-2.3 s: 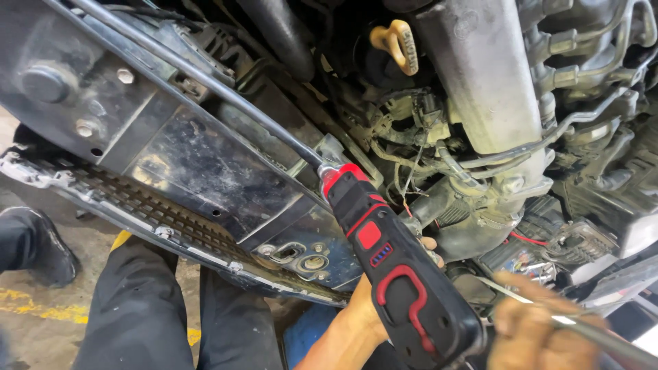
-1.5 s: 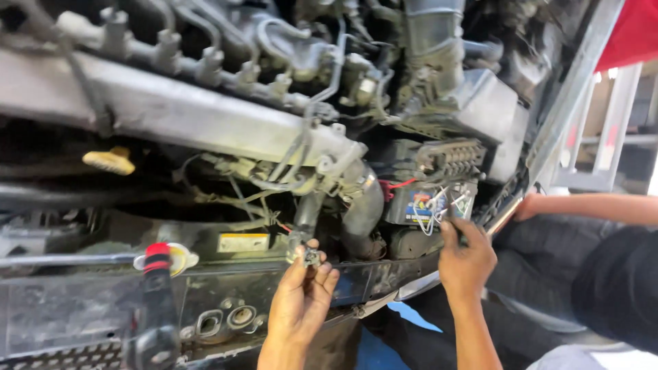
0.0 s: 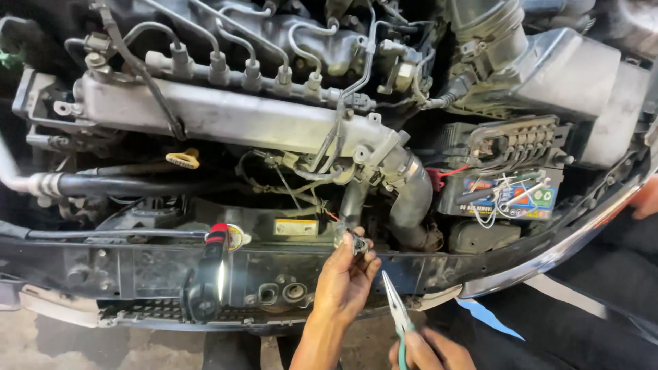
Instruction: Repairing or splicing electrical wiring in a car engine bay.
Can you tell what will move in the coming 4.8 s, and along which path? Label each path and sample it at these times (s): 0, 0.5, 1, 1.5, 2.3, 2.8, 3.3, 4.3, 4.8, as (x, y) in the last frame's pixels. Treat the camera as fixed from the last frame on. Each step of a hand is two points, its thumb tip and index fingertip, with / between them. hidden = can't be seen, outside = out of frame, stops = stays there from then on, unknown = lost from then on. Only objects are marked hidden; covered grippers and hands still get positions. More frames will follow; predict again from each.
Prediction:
needle-nose pliers with teal handles: (402, 323) (395, 289) (395, 282) (399, 274) (395, 271) (400, 278) (399, 299) (400, 350) (394, 360)
small electrical connector with red and black leads: (357, 245) (343, 247) (337, 250) (334, 251) (336, 257) (339, 256) (334, 254) (323, 255) (335, 247)
left hand: (345, 237)/(361, 233) (344, 240)/(360, 236) (344, 242)/(359, 237) (344, 242)/(359, 237) (345, 246)/(362, 241) (350, 247)/(365, 244) (347, 244)/(366, 246) (323, 237)/(353, 240) (328, 233)/(360, 237)
right hand: (407, 356)/(414, 340) (393, 289)/(404, 320) (387, 279)/(411, 308) (396, 264)/(418, 298) (381, 261)/(418, 302) (390, 269)/(420, 305) (391, 290)/(421, 331) (405, 362)/outside unknown

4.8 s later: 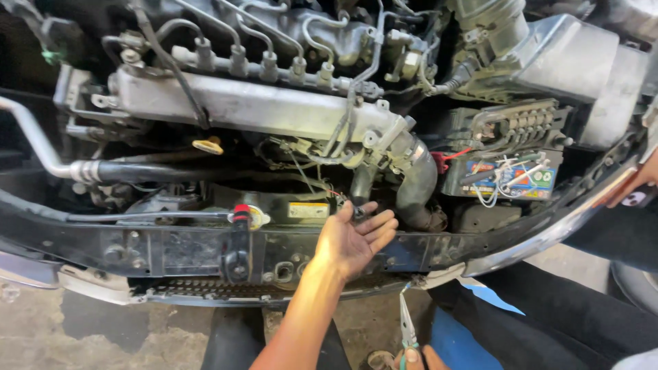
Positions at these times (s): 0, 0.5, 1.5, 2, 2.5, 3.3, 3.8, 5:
needle-nose pliers with teal handles: (417, 325) (407, 337) (371, 323) (363, 337) (361, 312) (331, 223) (315, 223) (344, 228)
thin white wire: (500, 182) (500, 182) (500, 182) (500, 182) (500, 182) (500, 182) (500, 182) (506, 163)
small electrical connector with red and black leads: (352, 211) (345, 210) (296, 231) stops
tiny wire terminal with blue seal: (403, 272) (404, 284) (356, 273) (349, 284) (383, 337) hidden hidden hidden
left hand: (345, 204)/(375, 207) (339, 191)/(364, 213) (349, 283)/(355, 274) (345, 292)/(353, 286) (380, 345)/(385, 337) (314, 263)/(312, 257) (387, 284)/(401, 267) (435, 180)/(447, 171)

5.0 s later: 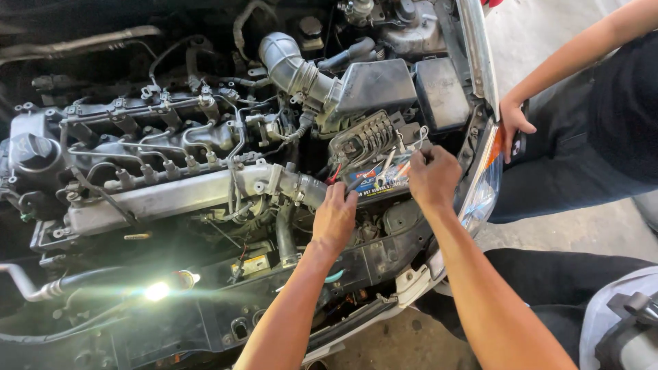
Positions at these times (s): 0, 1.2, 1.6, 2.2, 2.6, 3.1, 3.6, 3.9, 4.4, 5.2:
needle-nose pliers with teal handles: (331, 277) (331, 277) (331, 277) (358, 264) (355, 341) (341, 346) (368, 359) (366, 342) (341, 338) (336, 299)
thin white wire: (387, 173) outside outside outside outside outside (232, 319) (251, 337) hidden hidden
tiny wire terminal with blue seal: hidden hidden hidden hidden (290, 318) (291, 317) (291, 310) (273, 308) (285, 315) (267, 301)
left hand: (348, 206)/(354, 196) outside outside (276, 307)/(282, 307) (292, 325)/(295, 321) (292, 325)/(295, 320) (287, 317)/(290, 314) (273, 317)/(275, 313) (283, 323)/(283, 317) (280, 310)/(283, 306)
right hand: (419, 152)/(420, 156) outside outside (352, 299)/(360, 297) (331, 365)/(326, 358) (321, 353)/(327, 342) outside outside/(327, 338) (311, 349)/(307, 329) (313, 315)/(320, 322)

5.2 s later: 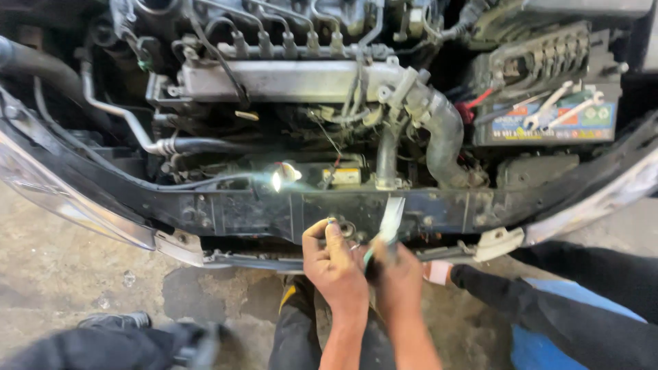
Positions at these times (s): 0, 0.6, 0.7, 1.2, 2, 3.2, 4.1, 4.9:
needle-nose pliers with teal handles: (382, 238) (396, 231) (388, 233) (399, 268) (391, 306) (384, 318) (389, 342) (388, 350)
thin white wire: hidden (355, 284) (357, 285) (355, 303) (351, 301) (310, 302) stops
tiny wire terminal with blue seal: (332, 220) (345, 246) (346, 253) (359, 270) (350, 272) (347, 281) (351, 313) (350, 327)
left hand: (346, 232)/(348, 229) (341, 251)/(353, 250) (342, 257)/(355, 257) (355, 277)/(359, 266) (345, 281)/(346, 270) (340, 292)/(337, 281) (338, 324)/(331, 312) (335, 332)/(333, 325)
right hand: (372, 246)/(377, 256) (395, 236)/(408, 239) (392, 235)/(405, 233) (391, 275)/(397, 270) (390, 318)/(412, 318) (381, 330)/(393, 327) (390, 342)/(397, 332) (390, 356)/(398, 342)

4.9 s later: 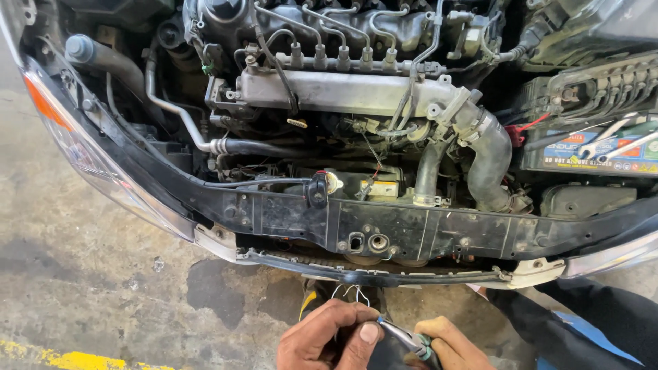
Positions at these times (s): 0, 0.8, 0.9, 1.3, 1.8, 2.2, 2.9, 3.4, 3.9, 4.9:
needle-nose pliers with teal handles: (418, 345) (434, 310) (437, 298) (431, 294) (440, 324) (447, 349) outside (429, 286) (418, 291) (403, 288)
thin white wire: (352, 293) (361, 316) (338, 297) (328, 290) (314, 282) (324, 286) (325, 278) (320, 276) (325, 290) (354, 313)
tiny wire terminal with blue seal: (380, 320) (369, 288) (371, 283) (366, 299) (372, 316) hidden hidden (396, 292) (390, 291) (387, 298)
left hand: (373, 321)/(369, 314) (361, 297)/(367, 292) (359, 292)/(364, 283) (355, 298)/(356, 289) (366, 320)/(360, 311) (369, 339)/(363, 328) (393, 344)/(379, 334) (385, 296)/(384, 285) (385, 298)/(385, 290) (387, 307)/(384, 313)
right hand: (413, 353)/(423, 340) (431, 323)/(441, 308) (456, 305)/(458, 287) (472, 306)/(464, 286) (474, 324)/(474, 297) (485, 350)/(490, 340) outside/(500, 364) (400, 301)/(398, 282) (395, 288)/(403, 278) (390, 293)/(398, 284)

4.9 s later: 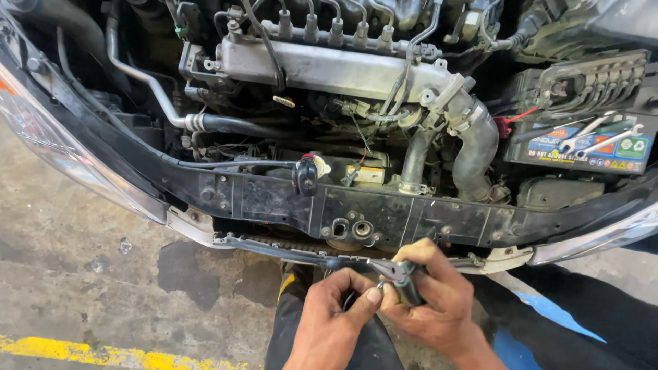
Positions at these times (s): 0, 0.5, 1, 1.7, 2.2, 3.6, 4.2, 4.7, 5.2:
needle-nose pliers with teal handles: (399, 275) (362, 303) (381, 300) (409, 265) (605, 128) (397, 323) (396, 331) (389, 329) (387, 320)
thin white wire: (344, 298) (323, 283) (322, 284) (329, 279) (330, 294) (345, 282) (314, 283) (311, 281) (307, 279)
tiny wire terminal with blue seal: (380, 285) (344, 315) (354, 309) hidden hidden hidden hidden hidden hidden
left hand: (378, 292)/(375, 298) (339, 323)/(336, 327) (351, 313)/(350, 316) (367, 306)/(363, 314) (320, 323)/(318, 328) (368, 315)/(368, 307) (376, 333)/(369, 323) (368, 330)/(364, 321) (367, 322)/(365, 313)
right hand: (385, 280)/(394, 272) (354, 321)/(359, 313) (360, 316)/(364, 303) (413, 271)/(423, 265) (576, 142)/(588, 135) (402, 344)/(386, 307) (395, 355)/(368, 318) (375, 349)/(376, 332) (368, 320)/(376, 308)

